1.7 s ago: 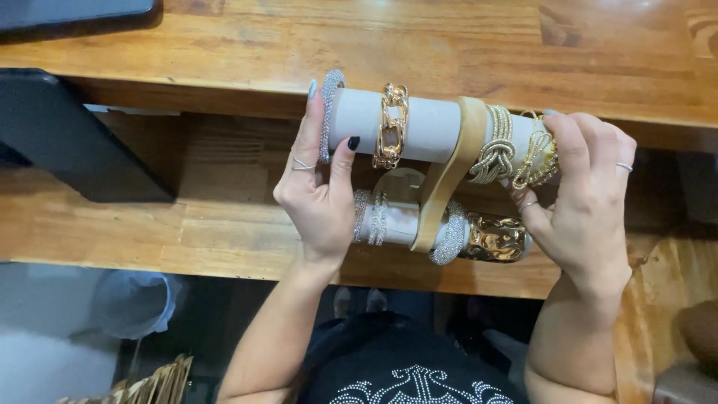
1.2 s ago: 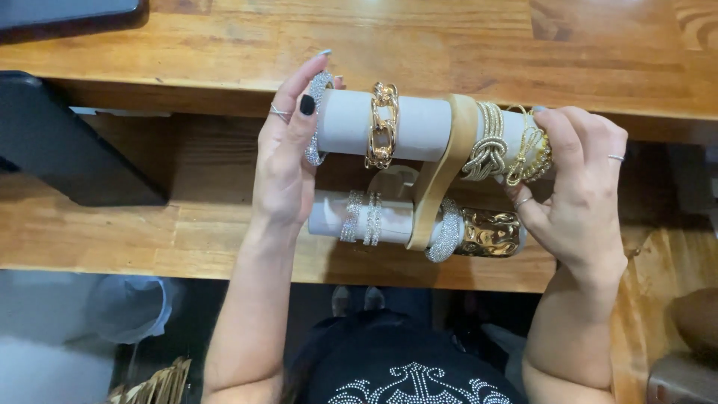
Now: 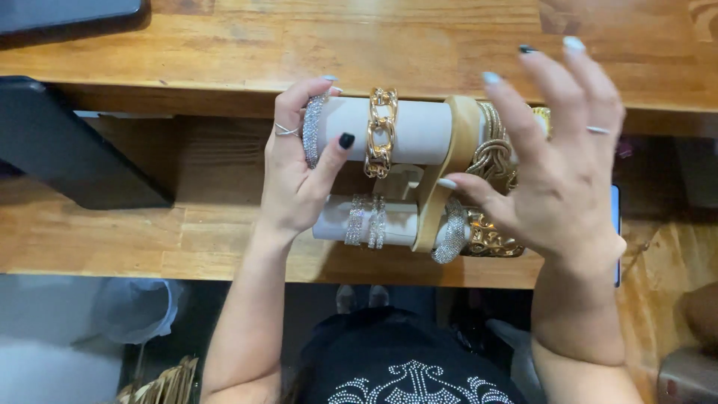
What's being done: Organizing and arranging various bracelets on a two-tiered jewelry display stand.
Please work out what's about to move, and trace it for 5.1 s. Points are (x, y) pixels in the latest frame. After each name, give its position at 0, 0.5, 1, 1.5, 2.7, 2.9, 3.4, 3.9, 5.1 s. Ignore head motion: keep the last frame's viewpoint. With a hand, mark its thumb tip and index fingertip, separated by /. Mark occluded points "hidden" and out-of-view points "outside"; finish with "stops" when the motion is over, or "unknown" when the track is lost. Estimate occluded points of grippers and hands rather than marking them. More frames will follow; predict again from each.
narrow silver rhinestone cuff: (313, 126) (268, 117) (290, 126) (307, 120) (315, 128) (309, 125) (237, 124) (268, 200) hidden
gold beaded bracelet: (542, 121) (542, 121) (542, 121) (542, 121) (542, 121) (542, 121) (542, 121) (547, 150) (603, 158)
left hand: (344, 136)/(325, 88) (250, 103)/(263, 81) (296, 149)/(291, 86) (324, 140)/(306, 75) (341, 149)/(320, 77) (340, 149)/(307, 70) (239, 132)/(207, 76) (256, 190)/(262, 190) (360, 162)/(371, 101)
right hand: (448, 182)/(491, 80) (401, 165)/(403, 101) (390, 161)/(400, 94) (383, 162)/(392, 99) (405, 172)/(405, 94) (434, 178)/(449, 92) (513, 174)/(548, 103) (503, 181)/(547, 112) (566, 198)/(623, 123)

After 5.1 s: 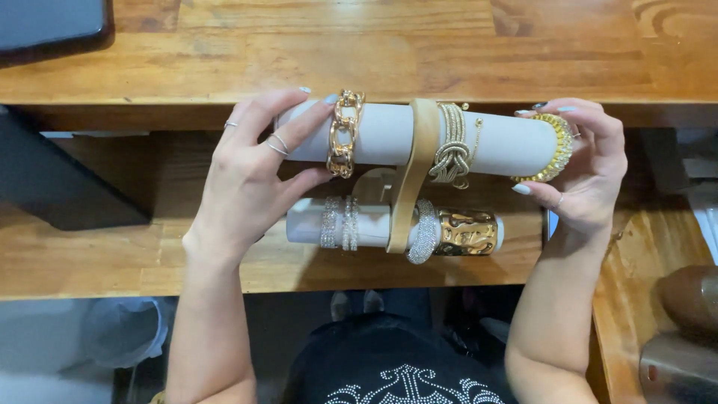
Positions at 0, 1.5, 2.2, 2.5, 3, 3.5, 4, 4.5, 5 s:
gold chain-link bracelet: (344, 134) (317, 134) (244, 193) (266, 204) (273, 202) stops
gold beaded bracelet: (550, 148) (489, 187) stops
thin gold bow bangle: (475, 146) (475, 146) (475, 146) (475, 146) (487, 138) (485, 138) (481, 140) (543, 141) (564, 174)
left hand: (326, 165)/(327, 105) (341, 177)/(329, 99) (271, 219)/(229, 173) (287, 223)/(254, 185) (282, 229)/(253, 201) (275, 230)/(227, 189) (354, 177)/(306, 105) (335, 157)/(317, 103) (333, 158)/(315, 106)
right hand: (524, 190)/(568, 115) (450, 177)/(453, 114) (439, 186)/(470, 102) (448, 180)/(473, 104) (473, 179)/(485, 105) (457, 192)/(493, 115) (453, 164)/(487, 115) (512, 172)/(566, 107) (555, 197)/(592, 141)

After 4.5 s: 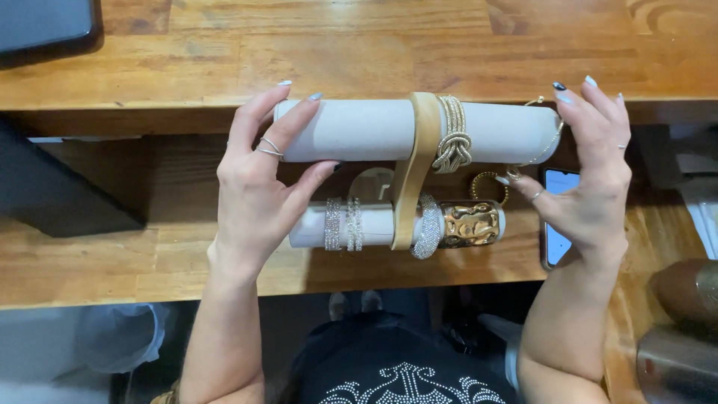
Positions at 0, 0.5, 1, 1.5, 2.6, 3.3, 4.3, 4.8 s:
two-tiered bracelet display stand: (413, 168) (413, 173) (416, 170) (416, 170) (419, 169) (420, 171) (394, 169) (395, 167)
thin gold bow bangle: (540, 140) (560, 172) (524, 181) (490, 189) stops
flat multi-row rhinestone bracelet: (332, 224) (332, 224) (332, 224) (332, 224) (268, 226) (300, 248) stops
wide hammered gold cuff: (470, 223) (470, 223) (470, 223) (470, 223) (470, 223) (470, 223) (528, 239) (511, 218)
left hand: (330, 160)/(311, 106) (329, 161)/(310, 108) (331, 162)/(307, 102) (341, 221)/(268, 161) (294, 239)/(259, 210) (318, 259)/(250, 210) (342, 235)/(350, 206) (344, 236)/(350, 205)
right hand: (509, 172)/(562, 106) (551, 195)/(587, 138) (528, 235)/(498, 184) (536, 240)/(586, 198) (406, 257)/(402, 216) (417, 277)/(432, 213) (495, 245)/(540, 223) (486, 233)/(520, 203)

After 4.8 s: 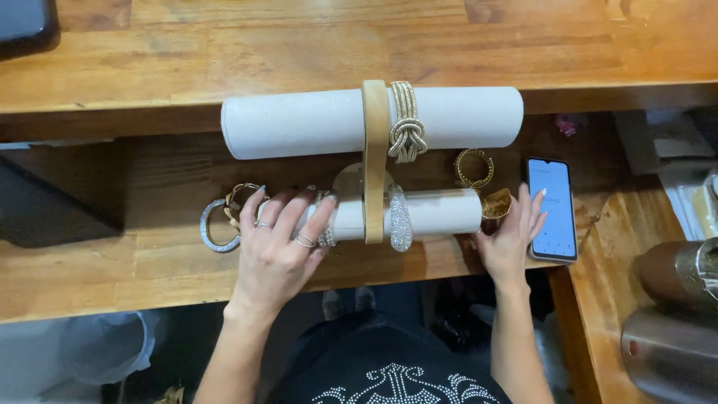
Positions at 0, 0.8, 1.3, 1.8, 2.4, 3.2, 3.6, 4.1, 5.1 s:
two-tiered bracelet display stand: (376, 160) (378, 161) (402, 157) (403, 156) (385, 158) (383, 161) (392, 163) (392, 161) (378, 161)
gold rope knot bracelet: (407, 130) (407, 130) (407, 130) (407, 130) (407, 130) (407, 130) (407, 130) (427, 134) (562, 133)
large-crystal coil bracelet: (325, 222) (309, 228) (235, 221) (254, 211) stops
wide domed rhinestone bangle: (399, 220) (399, 229) (409, 231) (410, 226) (432, 221) (481, 250) (476, 233) stops
left hand: (327, 232)/(332, 200) (320, 241)/(314, 203) (263, 236)/(219, 195) (271, 232)/(237, 198) (316, 245)/(303, 205) (317, 246)/(298, 208) (321, 257)/(288, 205) (286, 149)/(266, 107) (274, 151)/(241, 105)
right hand: (472, 224)/(504, 193) (379, 246)/(395, 192) (396, 251)/(406, 189) (410, 254)/(407, 193) (424, 246)/(426, 184) (454, 257)/(511, 236) (480, 248)/(543, 215) (398, 177)/(415, 75) (520, 157)/(575, 90)

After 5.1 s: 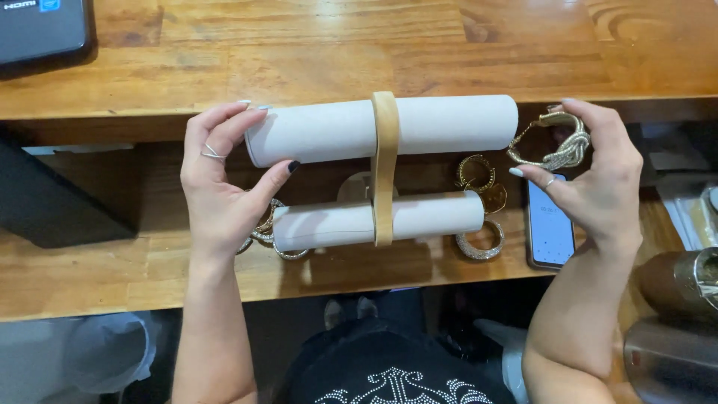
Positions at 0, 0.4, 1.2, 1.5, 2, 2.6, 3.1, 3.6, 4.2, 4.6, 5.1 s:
gold rope knot bracelet: (555, 143) (532, 222) (382, 251) (319, 282) (240, 258) (261, 238) (274, 243) (325, 241) stops
wide hammered gold cuff: (492, 199) (492, 199) (492, 199) (492, 199) (492, 199) (492, 199) (492, 199) (492, 199) (496, 198) (509, 209) (468, 218)
left hand: (288, 156)/(261, 114) (352, 233)/(335, 211) (338, 237)/(353, 238) (338, 271)/(335, 243) (268, 263)/(256, 230) (279, 254)/(270, 213) (308, 258)/(287, 201) (330, 261)/(315, 203) (326, 263)/(316, 208) (316, 253)/(313, 212) (319, 254)/(323, 212)
right hand: (518, 165)/(568, 104) (513, 268)/(566, 188) (391, 280)/(415, 226) (356, 310)/(359, 261) (449, 253)/(472, 192) (457, 227)/(477, 180) (453, 227)/(476, 178) (496, 218)/(520, 177) (510, 198)/(511, 204) (535, 206)/(534, 200) (492, 216)/(488, 216)

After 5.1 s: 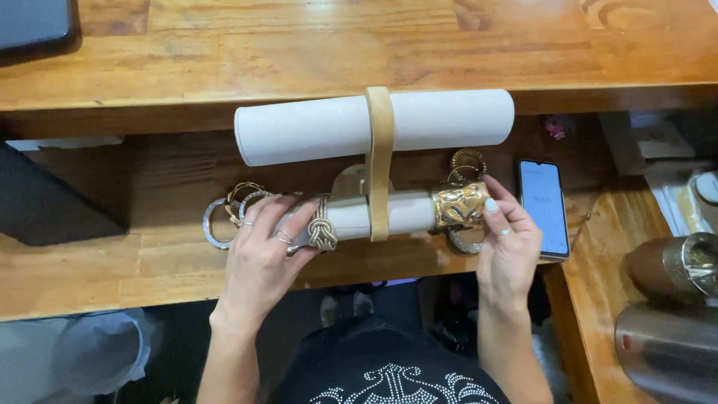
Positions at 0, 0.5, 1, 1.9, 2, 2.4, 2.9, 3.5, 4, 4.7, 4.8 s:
wide hammered gold cuff: (461, 206) (448, 203) (418, 209) stops
wide domed rhinestone bangle: (467, 239) (467, 239) (468, 238) (469, 236) (471, 235) (583, 171) (525, 116) (508, 112) (497, 119) (442, 120) (440, 119)
left hand: (313, 246)/(317, 203) (314, 245)/(316, 203) (321, 243)/(327, 197) (330, 267)/(285, 194) (329, 257)/(264, 187) (304, 201)/(218, 122) (302, 156)/(282, 110) (293, 163)/(273, 119) (293, 163)/(275, 116) (299, 162)/(279, 113) (299, 160)/(279, 112)
right hand: (486, 205)/(482, 205) (448, 213)/(507, 182) (418, 237)/(422, 184) (469, 258)/(472, 241) (476, 250)/(475, 237) (609, 191)/(602, 169) (552, 104)/(543, 108) (479, 149)/(520, 68) (474, 177)/(503, 78) (421, 183)/(448, 81) (448, 176)/(512, 66)

